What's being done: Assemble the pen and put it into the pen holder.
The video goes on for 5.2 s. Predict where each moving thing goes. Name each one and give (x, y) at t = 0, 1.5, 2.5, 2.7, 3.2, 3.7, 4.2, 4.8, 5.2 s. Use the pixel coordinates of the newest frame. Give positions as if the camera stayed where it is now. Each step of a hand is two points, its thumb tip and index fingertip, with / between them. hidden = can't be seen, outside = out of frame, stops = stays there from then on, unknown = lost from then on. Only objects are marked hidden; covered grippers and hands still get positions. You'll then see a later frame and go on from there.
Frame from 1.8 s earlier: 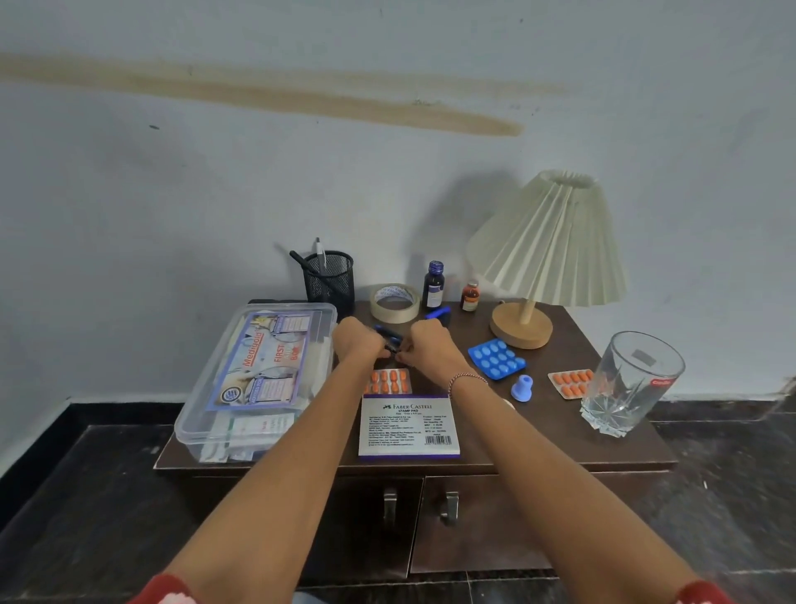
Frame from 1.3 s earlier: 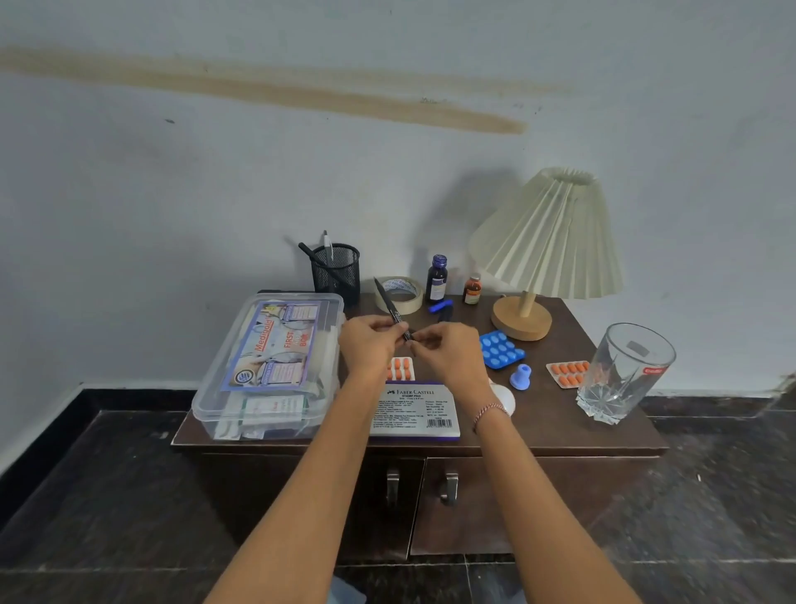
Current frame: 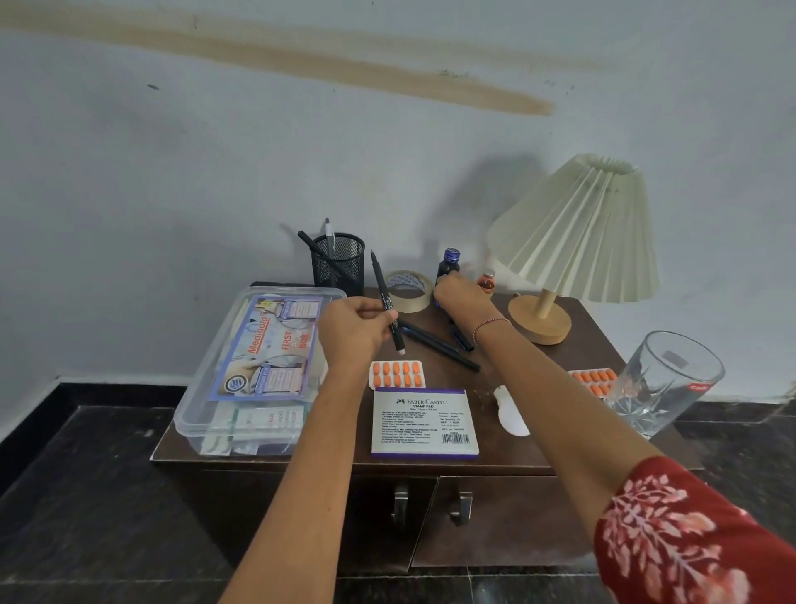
black pen with white markings: (387, 301) (431, 318) (419, 310) (416, 311) (426, 322) (420, 319) (396, 240) (349, 245) (343, 253)
bright blue pen cap: hidden (479, 293) (447, 274) (440, 272) (442, 287) (440, 287) (417, 208) (354, 208) (341, 213)
left hand: (393, 310)/(383, 303) (414, 340)/(416, 320) (414, 325)/(410, 303) (420, 318)/(407, 302) (429, 326)/(418, 311) (417, 322)/(412, 305) (386, 243)/(392, 229) (345, 235)/(353, 233) (344, 239)/(351, 234)
right hand: (447, 298)/(442, 288) (492, 283)/(497, 274) (388, 348)/(468, 247) (388, 347)/(458, 240) (414, 346)/(457, 256) (428, 327)/(455, 262) (405, 227)/(428, 195) (356, 211)/(357, 196) (353, 225)/(344, 209)

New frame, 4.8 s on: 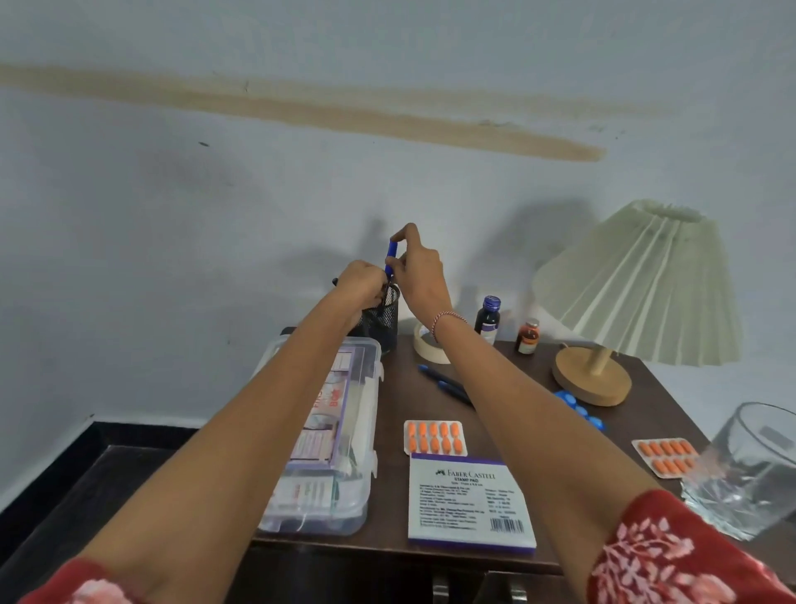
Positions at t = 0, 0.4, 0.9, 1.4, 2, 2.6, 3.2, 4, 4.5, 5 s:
bright blue pen cap: (391, 257) (376, 260) (375, 277) stops
black pen with light blue tip: (453, 391) (453, 391) (453, 391) (453, 391) (473, 401) (467, 398) (462, 384) (435, 358) (444, 355) (448, 373)
black pen cap: hidden hidden hidden hidden hidden hidden hidden (505, 399) (503, 374) (504, 340)
left hand: (380, 284)/(389, 281) (379, 287)/(386, 282) (375, 267)/(374, 265) (419, 338)/(427, 340) (456, 395)/(455, 394) (465, 404)/(446, 391) (464, 376)/(448, 375) (443, 348)/(431, 339) (454, 344)/(444, 333) (462, 359)/(451, 344)
right hand: (392, 259)/(393, 244) (388, 272)/(379, 256) (403, 265)/(388, 244) (470, 329)/(455, 320) (481, 404)/(492, 385) (477, 412)/(493, 386) (473, 392)/(476, 385) (500, 382)/(497, 369) (506, 375)/(501, 362) (501, 329)/(503, 297)

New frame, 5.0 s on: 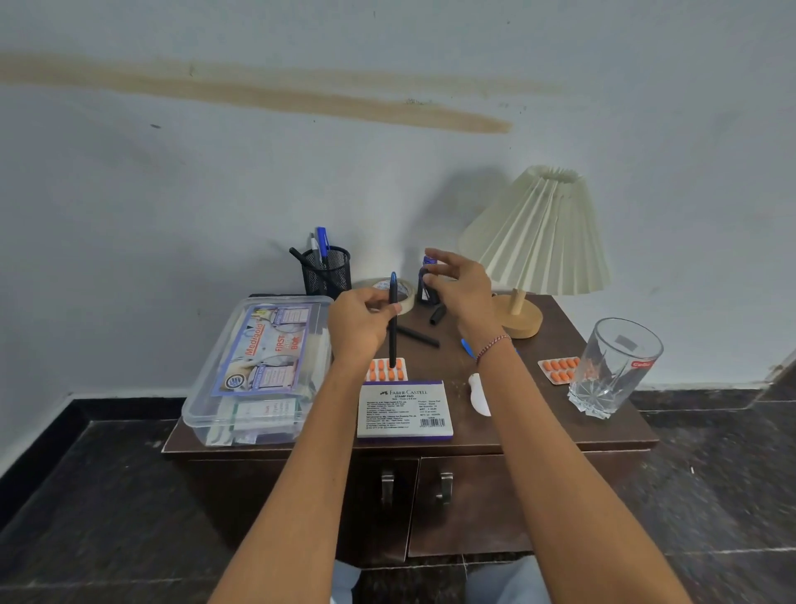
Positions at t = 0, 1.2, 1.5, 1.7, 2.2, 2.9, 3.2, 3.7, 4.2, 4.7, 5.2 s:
black pen with light blue tip: (393, 320) (385, 325) (381, 320) (380, 318) (380, 316) (347, 256) (324, 227) (330, 250) (329, 259) stops
black pen cap: (423, 281) (409, 275) (392, 273) (383, 271) (382, 268) (330, 216) (321, 189) (332, 220) (329, 233) stops
left hand: (397, 302)/(388, 293) (400, 305)/(392, 292) (392, 298)/(380, 275) (385, 300)/(375, 280) (384, 294)/(376, 279) (340, 241)/(334, 237) (318, 206)/(328, 220) (309, 199)/(324, 229) (309, 189)/(319, 224) (350, 252)/(362, 281) (396, 302)/(394, 322)
right hand: (427, 276)/(428, 251) (413, 263)/(416, 241) (398, 287)/(396, 245) (384, 326)/(384, 242) (369, 328)/(380, 246) (344, 249)/(347, 243) (327, 221)/(325, 212) (346, 247)/(337, 252) (347, 243)/(340, 244) (398, 260)/(385, 254) (423, 320)/(413, 318)

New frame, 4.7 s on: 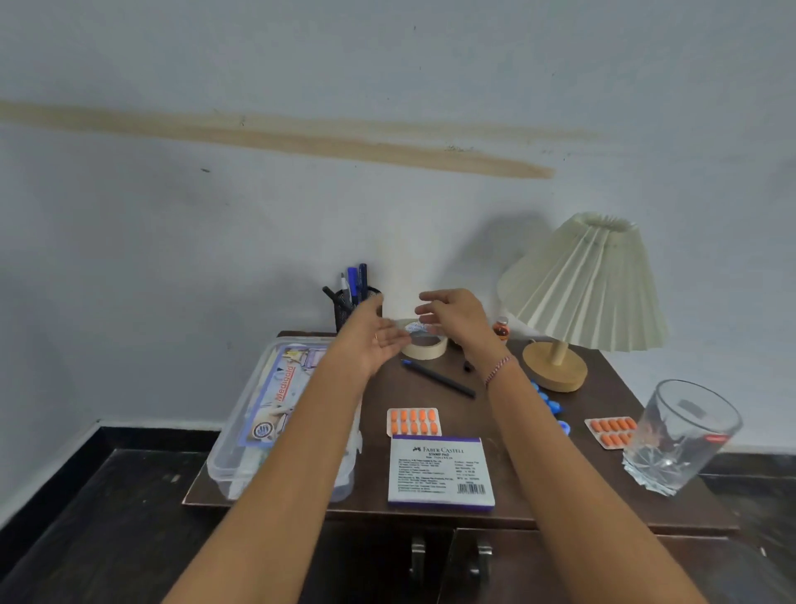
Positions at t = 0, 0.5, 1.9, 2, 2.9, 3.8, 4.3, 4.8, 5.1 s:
black pen with blue tip: (438, 377) (448, 380) (418, 348) (419, 348) (426, 351) (437, 357) (414, 375) (411, 381) (405, 374)
dark navy pen cap: (468, 365) (468, 365) (468, 365) (468, 365) (460, 342) (470, 311) (431, 319) (433, 331) (426, 327)
left hand: (386, 297)/(396, 326) (430, 349)/(427, 369) (411, 343)/(405, 340) (412, 341)/(408, 339) (429, 342)/(423, 339) (435, 365)/(430, 350) (424, 356)/(416, 342) (423, 363)/(416, 350) (413, 360)/(411, 347)
right hand: (435, 306)/(420, 299) (458, 369)/(446, 364) (498, 343)/(488, 337) (491, 347)/(480, 343) (454, 356)/(454, 337) (474, 306)/(485, 294) (420, 362)/(436, 296) (405, 380)/(438, 313) (401, 373)/(436, 311)

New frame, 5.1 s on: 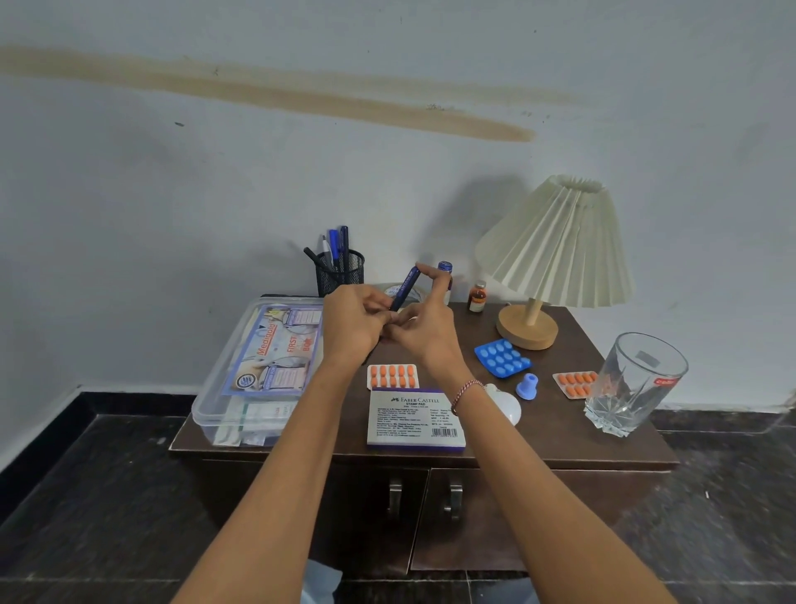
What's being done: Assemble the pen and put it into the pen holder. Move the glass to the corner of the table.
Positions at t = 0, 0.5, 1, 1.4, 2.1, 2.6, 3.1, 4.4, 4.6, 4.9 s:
black pen with blue tip: (384, 328) (365, 279) (349, 247) (346, 268) (354, 275) stops
dark navy pen cap: (405, 285) (384, 248) (353, 216) (343, 239) (358, 245) stops
left hand: (392, 316)/(390, 304) (365, 265)/(365, 256) (335, 224)/(346, 231) (332, 227)/(341, 244) (343, 240)/(360, 258) (377, 258)/(391, 274) (479, 296)/(493, 323) (636, 352)/(625, 330) (642, 363)/(615, 357) (632, 369)/(615, 395)
right hand: (381, 328)/(415, 269) (374, 273)/(393, 230) (364, 235)/(353, 203) (360, 251)/(348, 228) (383, 260)/(381, 244) (425, 272)/(422, 258) (536, 309)/(522, 295) (676, 365)/(674, 378) (687, 373)/(678, 378) (681, 374)/(676, 382)

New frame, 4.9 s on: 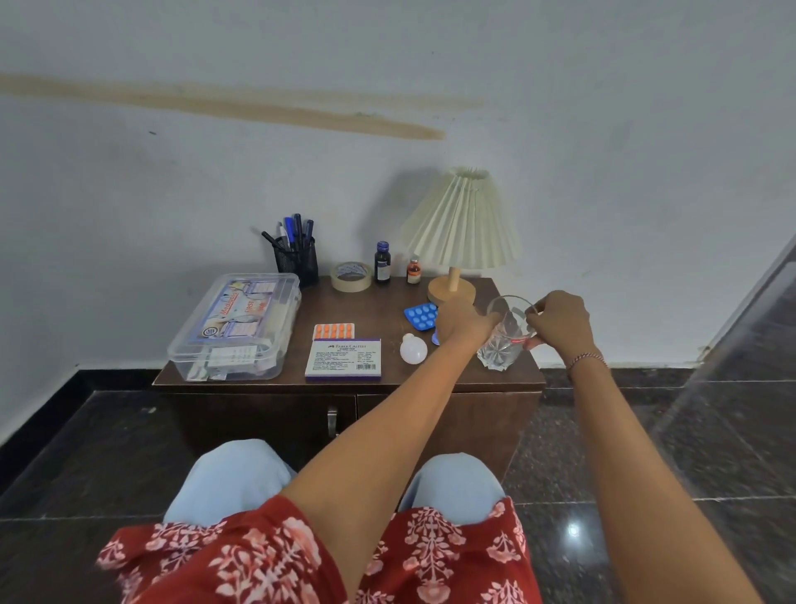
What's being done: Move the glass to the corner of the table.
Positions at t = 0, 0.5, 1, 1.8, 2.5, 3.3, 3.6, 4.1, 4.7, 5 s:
clear drinking glass: (506, 333) (455, 304) (323, 263) (230, 227) (240, 251) (239, 249) (236, 248) stops
left hand: (497, 309)/(485, 329) (440, 278)/(431, 299) (303, 245)/(298, 267) (204, 221)/(203, 235) (221, 240)/(225, 248) (224, 236)/(227, 241) (215, 234)/(216, 232) (224, 256)/(228, 237) (233, 256)/(220, 226) (270, 271)/(251, 244)
right hand: (532, 311)/(534, 319) (486, 289)/(485, 295) (349, 241)/(349, 251) (251, 223)/(254, 217) (253, 239)/(262, 242) (261, 261)/(249, 234) (263, 255)/(248, 226) (260, 255)/(241, 229) (272, 252)/(260, 216) (291, 256)/(291, 224)

